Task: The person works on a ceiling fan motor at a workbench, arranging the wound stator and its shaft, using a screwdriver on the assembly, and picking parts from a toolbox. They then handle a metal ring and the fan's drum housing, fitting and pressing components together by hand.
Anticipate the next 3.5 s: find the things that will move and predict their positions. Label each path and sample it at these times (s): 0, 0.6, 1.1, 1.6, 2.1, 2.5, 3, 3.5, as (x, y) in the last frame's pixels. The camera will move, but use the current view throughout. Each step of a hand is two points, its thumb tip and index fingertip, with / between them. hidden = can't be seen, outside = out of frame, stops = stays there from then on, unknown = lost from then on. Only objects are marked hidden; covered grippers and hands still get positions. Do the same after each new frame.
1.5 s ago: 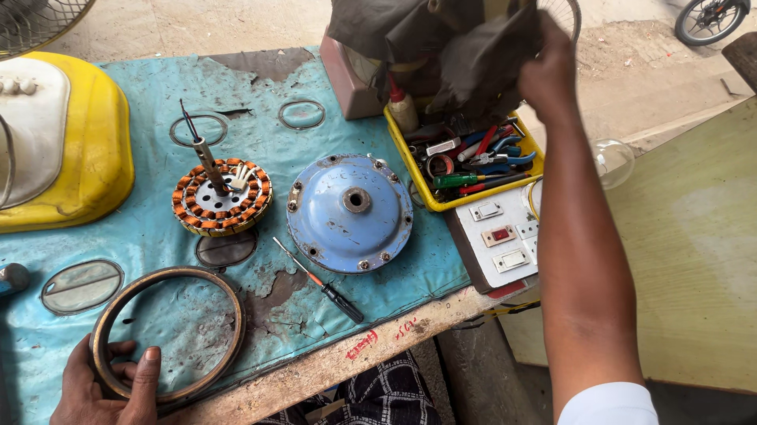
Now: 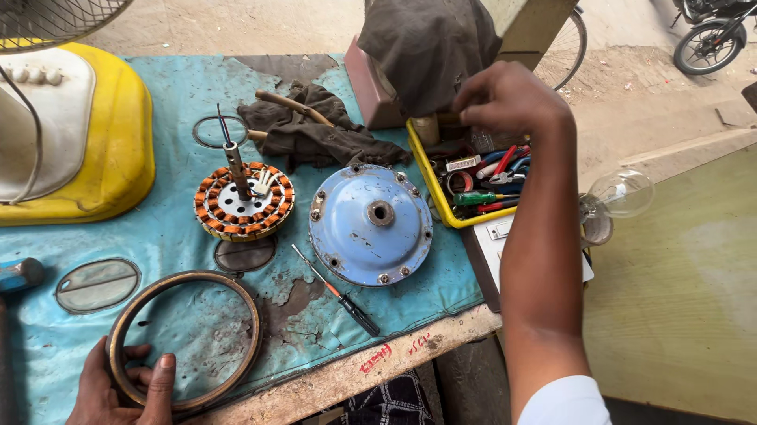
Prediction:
metal rotor ring: (184, 342) (190, 351) (189, 380) (183, 378) outside outside outside outside
small dark sandpaper scrap: hidden hidden hidden hidden (521, 243) outside hidden hidden
left hand: (166, 356)/(128, 339) (170, 370)/(122, 346) (167, 402)/(121, 382) (155, 400)/(113, 377) outside outside outside outside
right hand: (458, 118)/(453, 113) (455, 127)/(469, 116) (454, 142)/(477, 120) (474, 123)/(482, 117) (539, 246)/(548, 246) outside outside outside

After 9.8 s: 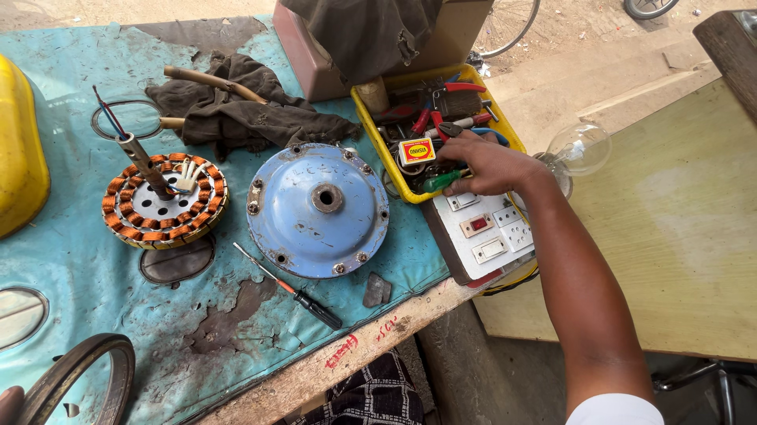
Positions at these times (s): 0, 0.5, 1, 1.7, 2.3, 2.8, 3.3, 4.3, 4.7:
metal rotor ring: hidden hidden (76, 400) outside outside outside outside outside outside
green-handled screwdriver: (450, 178) (449, 83) (446, 146) stops
flat dark metal scraper blade: hidden hidden hidden hidden (473, 159) hidden hidden (506, 196) (558, 248)
right hand: (449, 195)/(438, 161) (446, 105)/(455, 91) (471, 164)/(452, 158) (488, 199)/(481, 188) (499, 166)/(495, 157) (468, 205)/(466, 183) (478, 184)/(475, 171) (521, 176)/(518, 159) (603, 250)/(588, 240)

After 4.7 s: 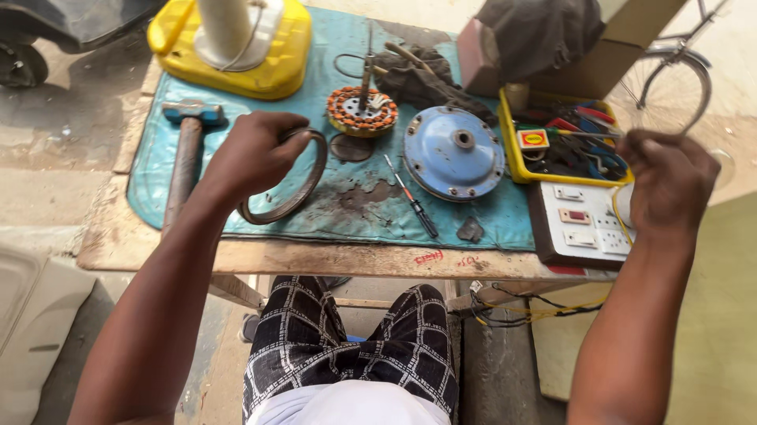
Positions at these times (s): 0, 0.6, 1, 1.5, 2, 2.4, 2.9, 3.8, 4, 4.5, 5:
metal rotor ring: (284, 177) (293, 194) (288, 192) (282, 188) (274, 184) (270, 187) (261, 182) (249, 189) (251, 187) (265, 193) (243, 191)
flat dark metal scraper blade: (620, 146) (334, 195) hidden hidden hidden hidden hidden hidden hidden hidden hidden
left hand: (308, 136)/(305, 124) (324, 148)/(320, 146) (319, 148)/(311, 149) (306, 148)/(303, 151) (290, 162)/(287, 143) (285, 163)/(281, 149) (277, 169)/(268, 142) (260, 192)/(239, 160) (256, 197)/(236, 166) (286, 167)/(277, 149) (253, 192)/(237, 161)
right hand: (657, 148)/(646, 141) (346, 213)/(351, 204) (323, 194)/(333, 198) (329, 198)/(337, 208) (316, 213)/(322, 214) (317, 213)/(320, 211) (307, 216)/(314, 215) (298, 219)/(309, 218) (295, 218)/(307, 217) (311, 223)/(314, 221) (291, 218)/(300, 216)

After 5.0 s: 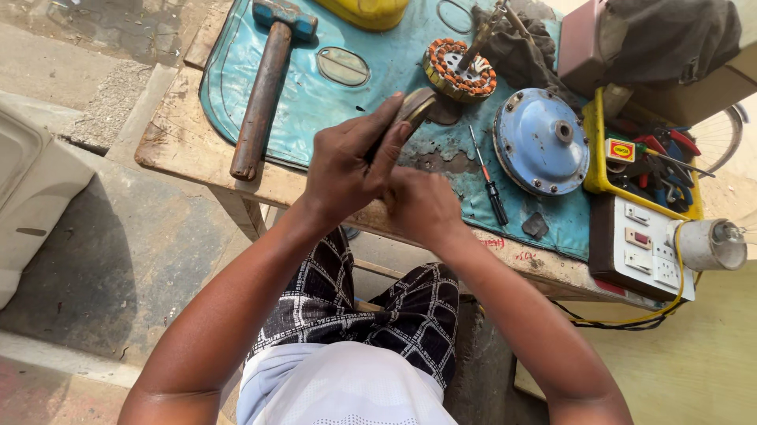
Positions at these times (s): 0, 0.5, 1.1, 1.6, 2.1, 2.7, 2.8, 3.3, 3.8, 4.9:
metal rotor ring: (396, 128) (392, 130) (412, 128) (399, 132) (406, 137) (413, 150) (414, 149) stops
left hand: (406, 131)/(403, 92) (393, 141)/(387, 100) (433, 115)/(439, 86) (416, 125)/(422, 87) (417, 134)/(427, 94) (412, 169)/(413, 119) (432, 160)/(425, 92) (433, 131)/(433, 96) (416, 148)/(419, 108) (419, 151)/(425, 103)
right hand: (392, 168)/(401, 168) (392, 180)/(396, 181) (409, 176)/(414, 177) (395, 178)/(400, 180) (396, 182)/(403, 188) (396, 194)/(402, 193) (396, 199)/(401, 198) (428, 173)/(427, 164) (399, 167)/(407, 172) (405, 198)/(402, 187)

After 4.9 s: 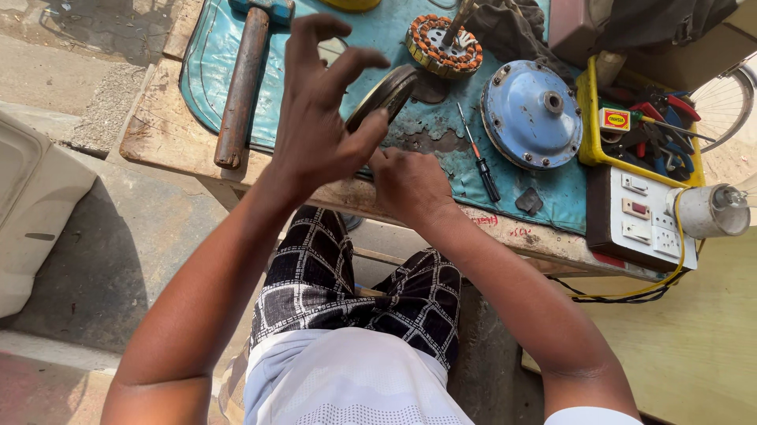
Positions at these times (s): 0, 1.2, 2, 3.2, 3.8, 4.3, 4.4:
left hand: (383, 114)/(382, 63) (374, 109)/(383, 64) (361, 124)/(365, 85) (363, 133)/(369, 99) (364, 131)/(369, 96) (357, 139)/(359, 107) (368, 142)/(366, 101)
right hand: (384, 171)/(380, 160) (382, 153)/(386, 154) (367, 157)/(371, 158) (393, 143)/(396, 139) (371, 168)/(372, 158) (365, 169)/(370, 169) (377, 169)/(379, 162)

